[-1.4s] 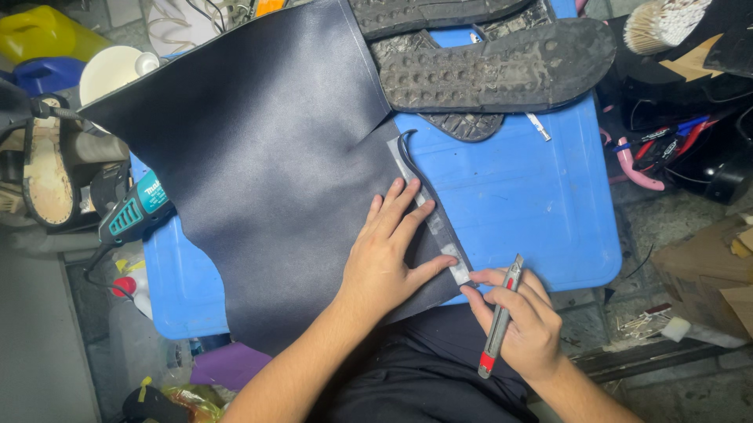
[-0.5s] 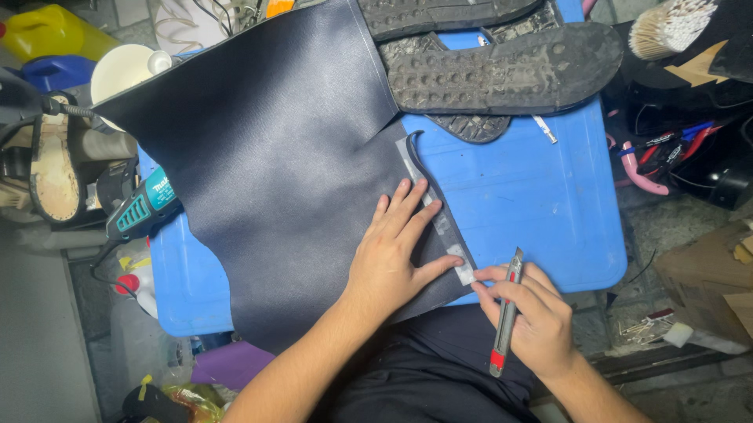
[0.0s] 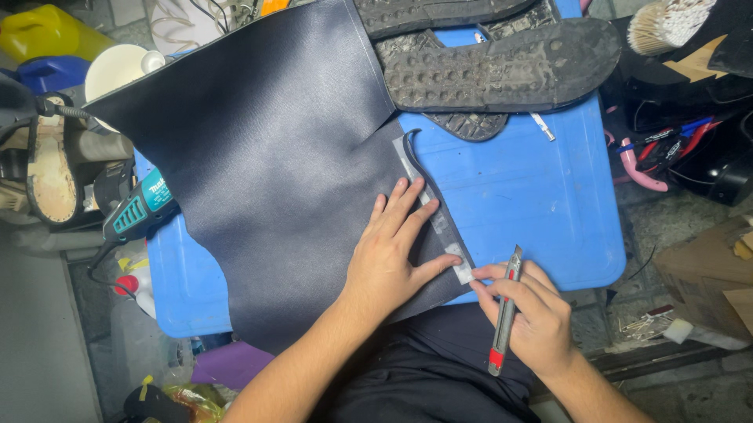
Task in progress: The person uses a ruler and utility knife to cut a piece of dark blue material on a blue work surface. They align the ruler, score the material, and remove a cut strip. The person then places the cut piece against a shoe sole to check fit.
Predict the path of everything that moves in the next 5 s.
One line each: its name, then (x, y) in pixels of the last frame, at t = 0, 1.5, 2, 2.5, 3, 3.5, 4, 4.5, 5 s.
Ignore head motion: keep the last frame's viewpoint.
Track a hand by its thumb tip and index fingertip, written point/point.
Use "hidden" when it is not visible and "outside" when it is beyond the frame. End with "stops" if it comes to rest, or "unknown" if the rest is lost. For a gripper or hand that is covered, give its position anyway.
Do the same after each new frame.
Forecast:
grey and red utility knife: (505, 313) (497, 279) (500, 304) (511, 339) (534, 348) (507, 288) (497, 284) (507, 336) (534, 332)
left hand: (458, 263)/(432, 201) (455, 262)/(431, 204) (459, 261)/(433, 205) (459, 264)/(433, 206) (461, 264)/(433, 206) (457, 264)/(441, 226) stops
right hand: (476, 285)/(491, 289) (461, 255)/(461, 242) (467, 276)/(467, 263) (482, 307)/(480, 289) (494, 312)/(494, 299) (471, 258)/(474, 245) (463, 259)/(467, 246) (476, 300)/(474, 285) (493, 295)/(498, 287)

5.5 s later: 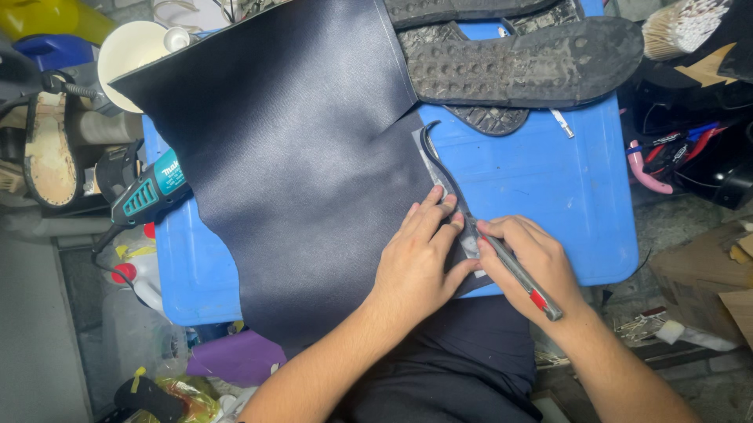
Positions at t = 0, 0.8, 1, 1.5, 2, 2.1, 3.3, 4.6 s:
grey and red utility knife: (515, 270) (528, 334) (531, 338) (552, 299) (534, 275) (536, 273) (537, 315) (451, 219)
short metal ruler: (449, 204) (449, 204) (449, 204) (449, 204) (449, 204) (449, 204) (455, 202) (395, 261)
thin dark leather strip: (453, 184) (453, 184) (453, 184) (453, 184) (455, 185) (458, 182) (343, 181) (343, 181)
left hand: (478, 266)/(459, 216) (478, 266)/(455, 217) (479, 265)/(456, 217) (479, 267)/(458, 217) (480, 269)/(456, 222) (480, 270)/(457, 220) (480, 263)/(471, 219) (386, 274)/(393, 228)
right hand: (482, 245)/(485, 229) (498, 302)/(500, 287) (500, 303)/(502, 290) (520, 271)/(512, 256) (495, 250)/(498, 242) (499, 247)/(502, 238) (500, 278)/(511, 271) (424, 206)/(430, 182)

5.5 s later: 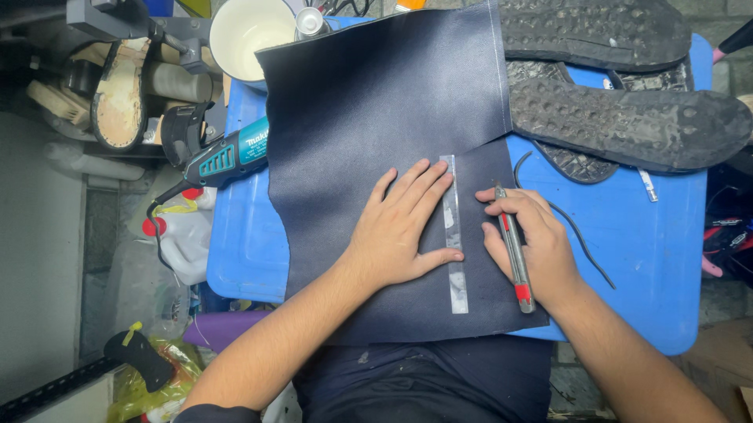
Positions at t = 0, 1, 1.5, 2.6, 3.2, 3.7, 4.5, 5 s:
grey and red utility knife: (514, 250) (525, 267) (531, 318) (541, 244) (530, 226) (489, 279) (495, 299) (497, 299)
dark blue leather sheet: (392, 176) (392, 176) (392, 176) (393, 176) (375, 169) stops
left hand: (464, 260)/(446, 174) (471, 260)/(449, 173) (474, 258)/(450, 171) (312, 139)/(239, 96) (291, 130)/(263, 120) (444, 218)/(434, 163) (449, 223)/(433, 161) (450, 223)/(436, 160)
right hand: (486, 228)/(491, 210) (490, 244)/(498, 227) (482, 315)/(497, 283) (506, 225)/(540, 208) (497, 208)/(524, 191) (455, 270)/(470, 253) (456, 294)/(470, 273) (457, 294)/(473, 273)

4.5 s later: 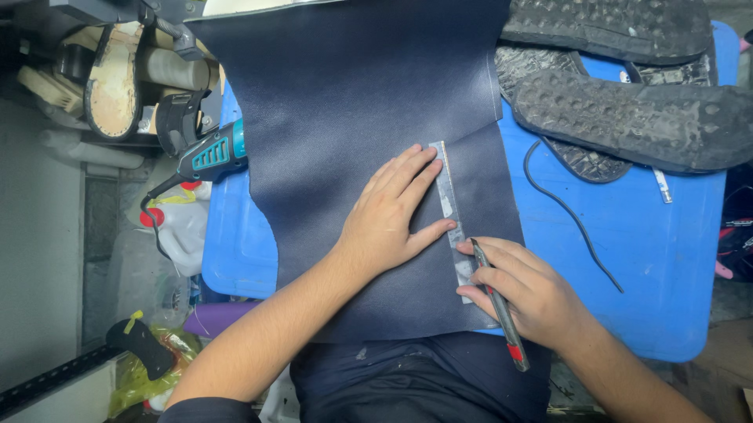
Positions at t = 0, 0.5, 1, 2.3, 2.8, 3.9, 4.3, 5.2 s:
grey and red utility knife: (500, 305) (502, 306) (506, 320) (519, 353) (555, 324) (489, 193) (480, 200) (482, 240)
left hand: (454, 225)/(438, 160) (455, 225)/(441, 160) (456, 226)/(441, 160) (467, 265)/(445, 179) (468, 264)/(446, 177) (464, 267)/(438, 165) (460, 266)/(441, 175) (463, 268)/(441, 180)
right hand: (460, 299)/(475, 278) (461, 300)/(478, 278) (467, 305)/(482, 287) (486, 327)/(494, 318) (515, 304)/(503, 278) (459, 175)/(465, 160) (451, 178)/(459, 164) (457, 216)/(464, 208)

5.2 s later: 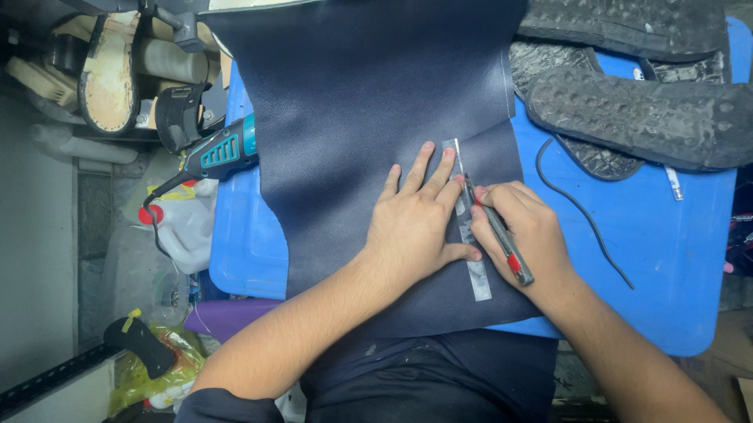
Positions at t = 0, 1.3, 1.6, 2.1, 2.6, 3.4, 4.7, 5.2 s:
grey and red utility knife: (500, 235) (520, 308) (525, 327) (526, 351) (529, 356) (531, 365) (496, 201) (510, 275)
right hand: (475, 211)/(482, 204) (491, 281)/(498, 272) (494, 298)/(502, 289) (496, 318)/(502, 308) (500, 326)/(506, 311) (502, 336)/(508, 321) (470, 179)/(477, 169) (483, 252)/(490, 243)

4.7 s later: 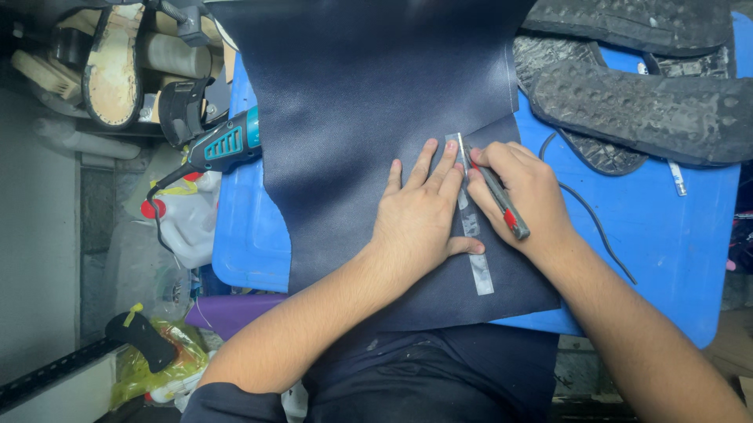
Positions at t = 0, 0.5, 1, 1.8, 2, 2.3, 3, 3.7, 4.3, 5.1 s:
grey and red utility knife: (499, 196) (512, 271) (521, 316) (529, 363) (531, 366) (542, 360) (512, 177) (516, 250) (539, 360) (585, 251)
right hand: (474, 174)/(481, 164) (485, 248)/(492, 238) (493, 287)/(499, 279) (500, 331)/(504, 311) (500, 331)/(505, 315) (507, 330)/(516, 318) (485, 162)/(488, 145) (489, 230)/(496, 218) (507, 332)/(512, 316) (536, 223)/(562, 225)

